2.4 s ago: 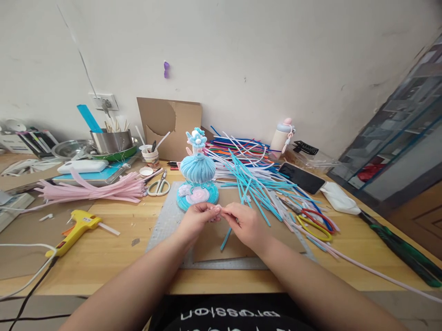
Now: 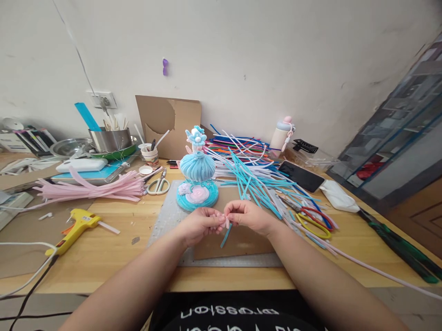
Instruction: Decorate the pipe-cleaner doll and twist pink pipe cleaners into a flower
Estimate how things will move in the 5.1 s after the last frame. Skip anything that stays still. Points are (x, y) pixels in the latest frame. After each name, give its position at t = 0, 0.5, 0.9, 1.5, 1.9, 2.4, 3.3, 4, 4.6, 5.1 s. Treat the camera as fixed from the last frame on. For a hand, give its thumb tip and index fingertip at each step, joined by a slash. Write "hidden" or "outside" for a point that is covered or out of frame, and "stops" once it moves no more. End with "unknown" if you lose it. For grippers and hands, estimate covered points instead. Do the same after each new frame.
folded pink pipe cleaner: (225, 222) (223, 219) (224, 216) (217, 209) (221, 207) (221, 208) (217, 220) stops
left hand: (228, 218)/(225, 224) (226, 216)/(225, 220) (224, 211)/(222, 216) (214, 198)/(217, 205) (218, 203)/(217, 204) (219, 204)/(218, 205) (223, 211)/(220, 214) stops
right hand: (225, 217)/(226, 218) (224, 214)/(225, 215) (223, 211)/(225, 212) (225, 208)/(228, 211) (229, 205)/(231, 209) (229, 207)/(231, 210) (222, 213)/(224, 217) stops

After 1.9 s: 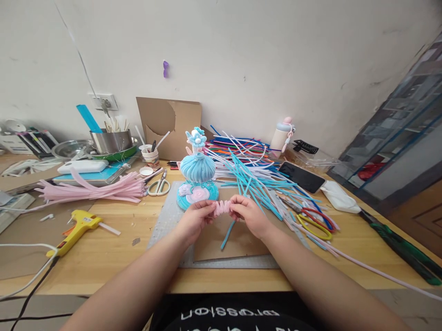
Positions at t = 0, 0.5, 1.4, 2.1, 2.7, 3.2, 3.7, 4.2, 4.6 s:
folded pink pipe cleaner: (222, 208) (222, 209) (217, 221) (220, 219) (220, 218) (219, 219) (222, 216) (222, 216) (225, 223)
left hand: (218, 205)/(218, 205) (219, 205)/(218, 206) (223, 212)/(220, 215) (224, 212)/(221, 216) (224, 214)/(221, 216) (225, 213)/(220, 215) (225, 213)/(222, 217) (226, 215)/(222, 218) (227, 222)/(223, 223)
right hand: (230, 206)/(232, 210) (229, 209)/(232, 211) (222, 214)/(225, 218) (221, 213)/(224, 219) (221, 215)/(224, 220) (220, 213)/(224, 218) (223, 212)/(225, 220) (223, 215)/(226, 219) (224, 219)/(224, 219)

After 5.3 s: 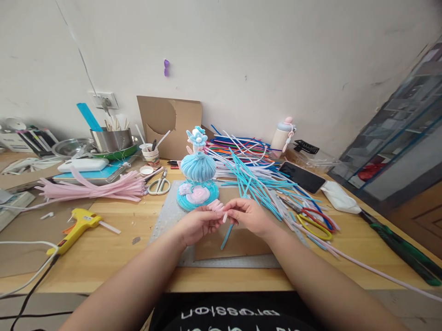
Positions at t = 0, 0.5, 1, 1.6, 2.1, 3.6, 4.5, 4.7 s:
folded pink pipe cleaner: (218, 209) (218, 210) (219, 209) (219, 206) (219, 201) (221, 199) (217, 212) (215, 211)
right hand: (225, 213)/(223, 213) (225, 215)/(225, 216) (225, 213)/(226, 215) (228, 208)/(227, 212) (227, 206)/(228, 210) (229, 205)/(228, 208) (224, 213)/(224, 214) (223, 216)/(223, 216)

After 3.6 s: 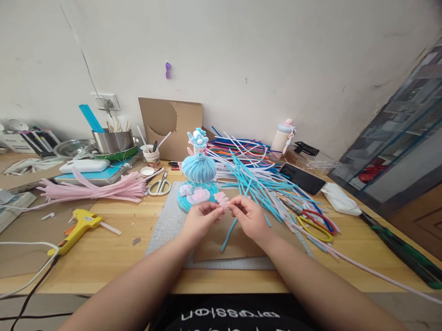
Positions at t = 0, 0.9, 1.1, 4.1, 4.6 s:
folded pink pipe cleaner: (222, 200) (217, 213) (216, 211) (222, 204) (243, 183)
right hand: (230, 206)/(229, 209) (225, 215)/(224, 215) (224, 217)/(224, 217) (227, 210)/(227, 211) (249, 187)/(250, 187)

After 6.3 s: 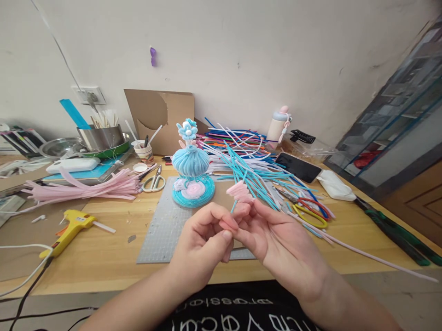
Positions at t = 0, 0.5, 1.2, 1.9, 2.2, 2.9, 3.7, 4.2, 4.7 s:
folded pink pipe cleaner: (240, 193) (238, 191) (223, 192) (227, 194) (222, 200) (214, 201) (215, 209) stops
left hand: (233, 231)/(233, 233) (228, 220)/(227, 226) (214, 202)/(215, 201) (215, 206)/(216, 204) (213, 205)/(215, 208) (212, 197)/(209, 204) (220, 208)/(214, 213) (218, 206)/(215, 213) (215, 203)/(213, 208)
right hand: (248, 200)/(248, 198) (247, 199)/(245, 194) (232, 195)/(233, 194) (235, 200)/(234, 196) (229, 205)/(227, 200) (217, 207)/(216, 209) stops

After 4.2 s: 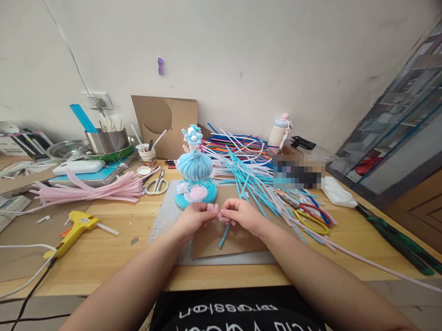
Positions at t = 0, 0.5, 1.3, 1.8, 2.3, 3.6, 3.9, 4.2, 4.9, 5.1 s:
folded pink pipe cleaner: (218, 212) (218, 212) (220, 218) (218, 218) (221, 218) (223, 218) (224, 219) (226, 220) (217, 222) (215, 223)
light blue pipe cleaner: (228, 228) (228, 228) (228, 228) (228, 228) (228, 228) (228, 228) (228, 228) (228, 228) (235, 220) (253, 230)
left hand: (221, 210)/(217, 217) (218, 207)/(215, 212) (223, 214)/(218, 218) (220, 210)/(215, 214) (218, 206)/(217, 209) (217, 208)/(213, 208) (218, 208)/(215, 207) (222, 214)/(221, 206) (213, 223)/(211, 227) (209, 227)/(208, 225)
right hand: (219, 211)/(223, 214) (219, 211)/(221, 212) (219, 211)/(223, 214) (220, 213)/(225, 215) (221, 211)/(226, 215) (223, 205)/(228, 211) (223, 205)/(227, 210) (222, 207)/(227, 211) (234, 216)/(235, 218) (240, 224)/(239, 222)

